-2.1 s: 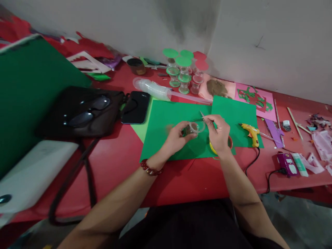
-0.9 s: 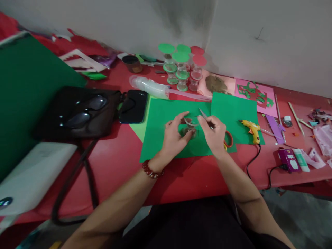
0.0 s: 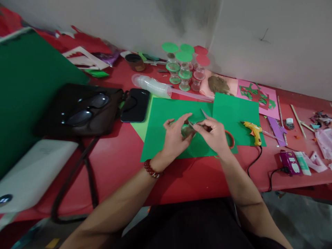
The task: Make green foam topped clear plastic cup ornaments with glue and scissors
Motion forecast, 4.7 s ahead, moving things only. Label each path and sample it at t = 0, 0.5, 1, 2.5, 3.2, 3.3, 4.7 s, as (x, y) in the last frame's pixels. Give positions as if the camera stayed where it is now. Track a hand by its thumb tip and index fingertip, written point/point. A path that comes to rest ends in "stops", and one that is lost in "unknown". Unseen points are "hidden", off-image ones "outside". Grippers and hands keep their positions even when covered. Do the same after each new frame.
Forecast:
clear round plastic lid: (192, 123) (191, 120) (190, 117) (196, 123) (198, 127) (198, 127) (196, 125)
left hand: (194, 131)/(193, 116) (189, 130)/(189, 114) (194, 127)/(187, 111) (192, 131)/(193, 116) (195, 132)/(197, 119) (195, 132)/(197, 119) (195, 132)/(195, 117)
right hand: (192, 123)/(195, 129) (187, 129)/(185, 120) (193, 126)/(193, 116) (201, 127)/(194, 122) (199, 131)/(195, 134) (199, 131)/(196, 134) (200, 125)/(198, 128)

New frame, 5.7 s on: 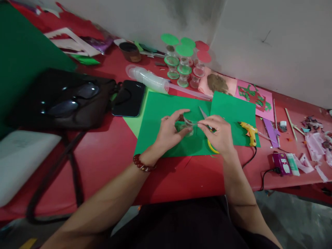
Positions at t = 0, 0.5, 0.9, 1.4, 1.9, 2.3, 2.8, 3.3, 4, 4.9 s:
small clear plastic cup with sand: (187, 129) (188, 129) (186, 128) (187, 129) (186, 127) (185, 128) (185, 128) (194, 130) stops
right hand: (199, 123)/(195, 125) (201, 125)/(192, 125) (198, 129)/(194, 132) (197, 130)/(193, 133) (194, 126)/(192, 129) (203, 120)/(202, 124) (197, 124)/(198, 124) (198, 124)/(199, 123) (198, 128)/(196, 122) (197, 122)/(198, 122)

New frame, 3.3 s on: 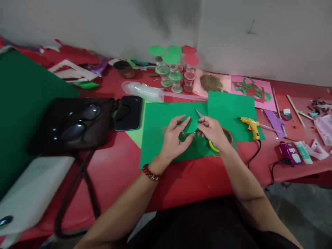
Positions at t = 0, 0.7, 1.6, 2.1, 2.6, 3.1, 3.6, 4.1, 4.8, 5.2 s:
left hand: (192, 132)/(191, 118) (187, 129)/(189, 117) stops
right hand: (196, 126)/(197, 125) (197, 130)/(194, 124) (195, 124)/(196, 124) (197, 126)/(197, 124) (196, 124)/(198, 125) (194, 123)/(198, 124) (190, 118)/(197, 123) (194, 120)/(193, 124) (196, 122)/(197, 123) (195, 124)/(198, 124)

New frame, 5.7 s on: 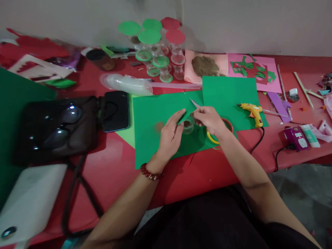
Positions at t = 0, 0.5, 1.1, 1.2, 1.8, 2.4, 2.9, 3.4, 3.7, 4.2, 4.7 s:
green foam circle: (184, 117) (185, 117) (184, 118) (184, 117) (188, 115) (183, 115) (181, 115) (178, 110) (179, 110) (177, 108) (162, 112)
left hand: (183, 122)/(187, 110) (184, 122)/(188, 110) (183, 122)/(187, 110) (183, 122)/(187, 110) (183, 122)/(187, 111) (181, 118)/(185, 113) (182, 119)/(186, 114) (179, 115)/(185, 119) (179, 115)/(185, 120) (180, 114)/(174, 129) (165, 116)/(159, 123)
right hand: (190, 116)/(195, 118) (189, 116)/(187, 118) (191, 114)/(190, 117) (189, 112)/(190, 117) (189, 101)/(191, 108) (193, 118)/(189, 119) (195, 118)/(193, 121) (191, 115)/(190, 118) (192, 113)/(191, 117) (192, 110)/(194, 115) (191, 115)/(192, 114)

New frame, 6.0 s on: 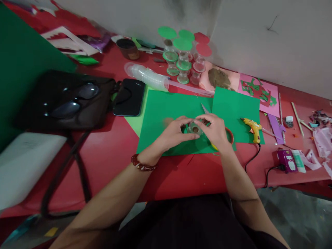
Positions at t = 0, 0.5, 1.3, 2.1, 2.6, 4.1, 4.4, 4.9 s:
left hand: (199, 136)/(199, 126) (200, 137)/(200, 125) (201, 138)/(201, 127) (199, 135)/(200, 123) (199, 130)/(196, 120) stops
right hand: (195, 120)/(194, 121) (200, 117)/(198, 122) (202, 122)/(200, 127) (207, 117)/(205, 118) (206, 116)/(206, 119) (208, 120)/(207, 126) (208, 121)/(208, 131) (204, 118)/(202, 124)

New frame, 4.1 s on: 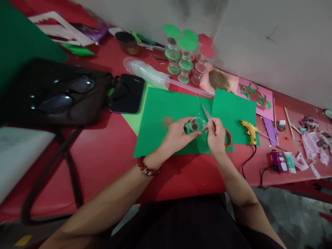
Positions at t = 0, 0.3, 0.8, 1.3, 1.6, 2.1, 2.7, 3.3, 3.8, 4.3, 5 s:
left hand: (201, 131)/(197, 123) (200, 130)/(196, 123) (200, 129)/(196, 124) (200, 131)/(195, 122) (200, 130)/(195, 123) (200, 130)/(196, 122) (201, 131)/(199, 117) (191, 122)/(184, 130) (186, 115)/(182, 122) (190, 117)/(187, 121) (189, 114)/(186, 121)
right hand: (209, 121)/(208, 126) (209, 122)/(209, 132) (205, 119)/(203, 124) (201, 121)/(203, 129) (204, 121)/(202, 128) (204, 119)/(204, 121) (203, 118)/(202, 119) (200, 123)/(195, 117) stops

